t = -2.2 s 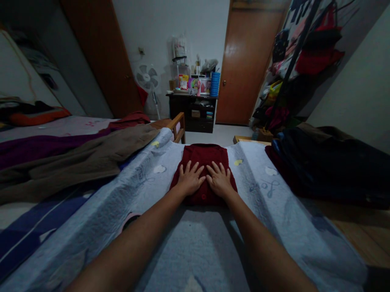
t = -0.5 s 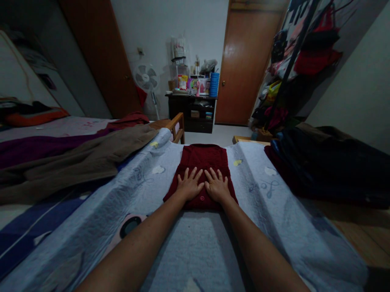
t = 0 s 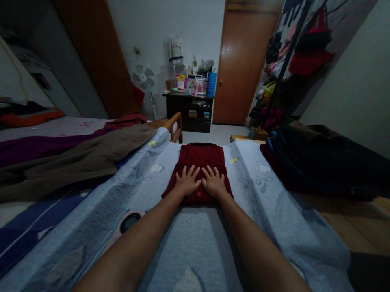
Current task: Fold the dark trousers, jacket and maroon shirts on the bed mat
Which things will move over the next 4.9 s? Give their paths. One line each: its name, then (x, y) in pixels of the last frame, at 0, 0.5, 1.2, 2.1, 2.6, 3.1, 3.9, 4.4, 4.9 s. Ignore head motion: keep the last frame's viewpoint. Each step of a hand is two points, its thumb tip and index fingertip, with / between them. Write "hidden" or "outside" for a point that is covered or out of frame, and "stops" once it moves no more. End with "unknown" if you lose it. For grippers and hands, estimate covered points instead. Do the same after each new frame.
maroon buttoned shirt: (200, 173) (200, 173) (200, 173) (200, 173) (201, 173) (202, 172) (202, 203) (202, 206) (202, 210)

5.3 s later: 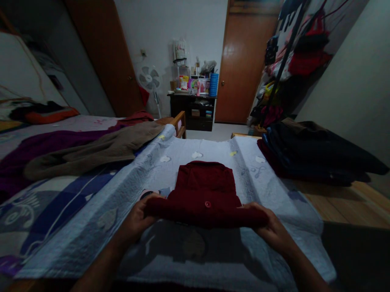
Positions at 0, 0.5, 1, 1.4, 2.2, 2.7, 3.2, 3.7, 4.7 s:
maroon buttoned shirt: (206, 197) (208, 188) (205, 184) (206, 185) (206, 186) stops
left hand: (161, 214)/(164, 200) (174, 169)/(177, 165) (187, 175)/(184, 170) (181, 177)/(176, 168) (206, 170)/(204, 161) (206, 177)/(204, 168) unknown
right hand: (250, 222)/(243, 213) (242, 177)/(237, 174) (228, 181)/(230, 175) (233, 184)/(237, 174) (211, 170)/(212, 162) (209, 178)/(211, 169) (209, 179)/(211, 170) unknown

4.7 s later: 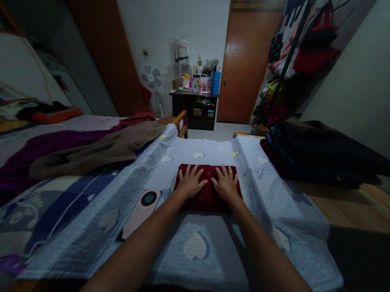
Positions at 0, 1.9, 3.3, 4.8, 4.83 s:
maroon buttoned shirt: (208, 188) (208, 188) (210, 202) (211, 205) (211, 205)
left hand: (207, 181)/(203, 170) (191, 181)/(191, 178) (180, 204)/(189, 205) (213, 199)/(214, 184) (213, 200)/(215, 185)
right hand: (212, 178)/(216, 169) (229, 179)/(227, 180) (258, 204)/(243, 196) (215, 202)/(215, 188) (215, 202)/(215, 189)

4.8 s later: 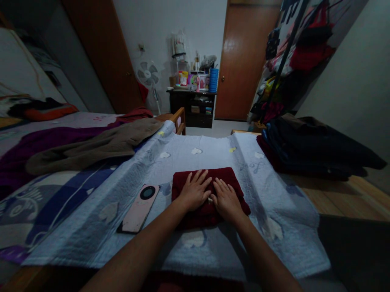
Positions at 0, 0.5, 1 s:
left hand: (210, 193)/(212, 179) (210, 189)/(212, 178) (204, 172)/(204, 173)
right hand: (212, 195)/(212, 182) (222, 196)/(218, 188) (238, 208)/(242, 192)

